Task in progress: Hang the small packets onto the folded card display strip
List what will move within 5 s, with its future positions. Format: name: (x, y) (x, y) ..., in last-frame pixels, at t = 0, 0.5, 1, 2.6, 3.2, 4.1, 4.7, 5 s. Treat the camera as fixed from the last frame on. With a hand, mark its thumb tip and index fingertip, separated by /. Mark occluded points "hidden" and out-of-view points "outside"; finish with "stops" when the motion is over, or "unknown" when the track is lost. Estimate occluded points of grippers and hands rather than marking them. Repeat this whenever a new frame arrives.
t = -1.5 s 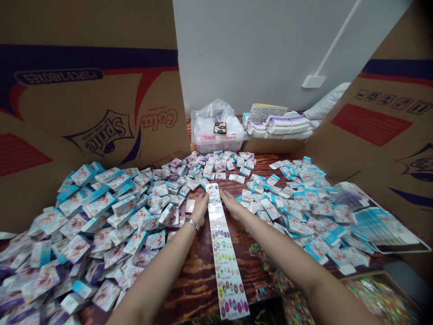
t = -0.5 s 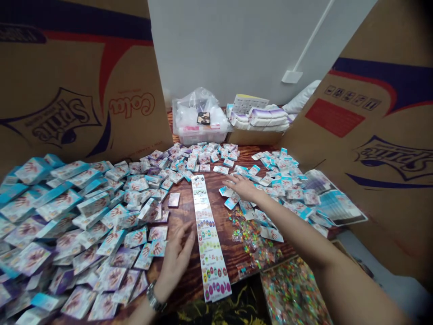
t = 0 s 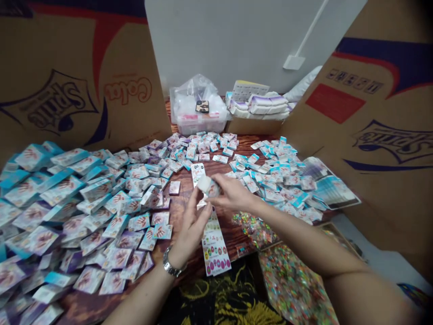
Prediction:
small blue and white box: (208, 187) (183, 225) (187, 245) (189, 248) stops
single sticker strip: hidden hidden (208, 219) (201, 221) (179, 223) (188, 220) (229, 197) (232, 200)
left hand: (209, 205)/(201, 185) (181, 217)/(183, 209) (192, 250)/(187, 235) (197, 226)/(205, 213) (187, 232)/(189, 222) (186, 225)/(190, 212) (188, 232)/(186, 215) (184, 252)/(187, 239)
right hand: (208, 197)/(208, 180) (238, 196)/(233, 193) (211, 198)/(204, 180) (206, 207)/(196, 206) (183, 206)/(176, 203) (192, 217)/(186, 210) (234, 198)/(230, 199) (236, 201)/(232, 200)

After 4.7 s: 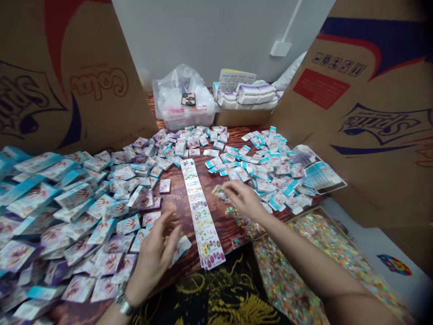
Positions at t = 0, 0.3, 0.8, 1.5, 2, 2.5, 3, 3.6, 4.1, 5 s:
small blue and white box: (181, 246) (181, 246) (181, 246) (184, 221) (189, 216) (187, 218) (183, 224) (184, 229) (188, 222) (188, 220)
single sticker strip: (219, 191) (225, 194) (220, 196) (217, 189) (203, 197) hidden hidden hidden hidden hidden
left hand: (178, 231)/(176, 214) (177, 251)/(180, 237) (178, 254)/(181, 239) (184, 230)/(182, 210) (184, 226)/(184, 207) (184, 227)/(182, 206) (186, 232)/(185, 209) (187, 238)/(188, 215) (186, 233)/(187, 212) (181, 230)/(183, 210)
right hand: (224, 193)/(221, 194) (228, 194)/(224, 194) (221, 196)/(222, 196) (215, 191)/(214, 189) (201, 201)/(203, 204) (200, 210)/(189, 209) (200, 225)/(188, 230) (201, 224)/(188, 227) (196, 221)/(185, 217) (189, 217)/(191, 211)

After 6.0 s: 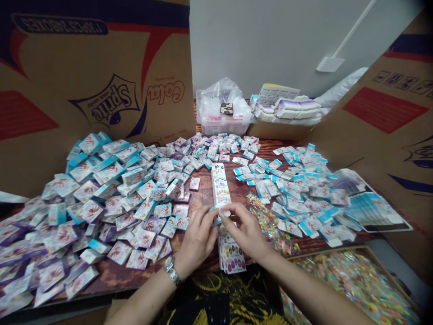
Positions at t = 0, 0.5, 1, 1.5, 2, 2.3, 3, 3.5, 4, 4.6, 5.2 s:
single sticker strip: hidden hidden hidden (227, 220) (227, 220) (227, 222) (225, 215) (219, 192) (217, 189) (246, 168) (234, 147)
left hand: (214, 226)/(220, 211) (212, 225)/(211, 203) (210, 223)/(210, 201) (215, 164)/(205, 141) (218, 216)/(221, 207) (225, 233)/(228, 222) (238, 245)/(240, 240) (225, 212)/(226, 213) (230, 212)/(226, 219) (227, 214)/(223, 212) (216, 201)/(219, 197)
right hand: (224, 217)/(220, 209) (219, 213)/(216, 209) (219, 223)/(211, 210) (227, 209)/(222, 186) (223, 215)/(216, 196) (224, 217)/(216, 200) (224, 211)/(219, 207) (230, 203)/(225, 202) (230, 206)/(225, 205) (265, 156)/(262, 159) (252, 154)/(247, 149)

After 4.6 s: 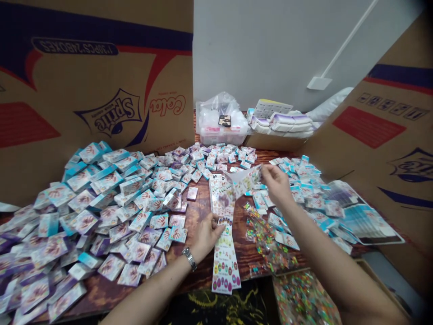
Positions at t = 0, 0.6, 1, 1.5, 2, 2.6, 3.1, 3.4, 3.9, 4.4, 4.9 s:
single sticker strip: (244, 181) (232, 162) (208, 224) (213, 221) (228, 227) (236, 217) hidden hidden hidden hidden hidden
small blue and white box: hidden hidden hidden hidden hidden hidden (245, 183) (249, 184) (221, 203) (213, 219) (211, 225)
left hand: (224, 226)/(221, 223) (214, 212)/(217, 208) (206, 206)/(213, 205) (218, 228)/(218, 219) (220, 227)/(228, 228) (230, 220)/(228, 217) (239, 218)/(240, 214) (237, 215)/(237, 211) (230, 200)/(229, 198) (219, 227)/(218, 209) (219, 235)/(215, 214)
right hand: (261, 168)/(259, 171) (249, 168)/(244, 162) (223, 245)/(211, 245) (222, 233)/(209, 227) (225, 230)/(221, 219) (243, 195)/(240, 195) (243, 189)/(244, 189) (247, 186)/(248, 189) (250, 196)/(250, 199) (245, 206)/(244, 204) (248, 199)/(245, 198)

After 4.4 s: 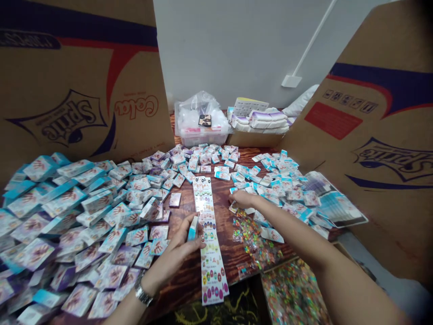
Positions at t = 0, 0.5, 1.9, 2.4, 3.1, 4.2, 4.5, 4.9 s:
small blue and white box: (194, 227) (192, 234) (194, 236) (199, 236) (193, 232) hidden hidden hidden
left hand: (199, 236)/(199, 215) (200, 244)/(196, 222) (190, 246)/(198, 222) (192, 246)/(199, 229) (188, 240)/(188, 215) (204, 222)/(203, 213) (203, 233)/(203, 226) (214, 260)/(215, 261)
right hand: (230, 207)/(229, 204) (230, 201)/(227, 200) (203, 241)/(196, 239) (201, 236)/(199, 224) (199, 237)/(190, 228) (200, 202)/(207, 190) (214, 225)/(213, 218) (212, 257)/(208, 253)

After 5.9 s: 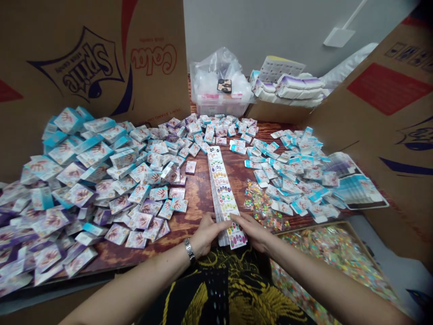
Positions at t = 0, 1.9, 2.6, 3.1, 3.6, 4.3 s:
stack of long sticker strips: (223, 196) (265, 207) (223, 198) (221, 201) stops
left hand: (236, 222)/(233, 218) (223, 219)/(223, 197) (234, 223)/(234, 218) (233, 223)/(230, 222) (209, 205)/(203, 197) (211, 164)/(209, 160)
right hand: (230, 216)/(226, 213) (311, 214)/(286, 197) unknown

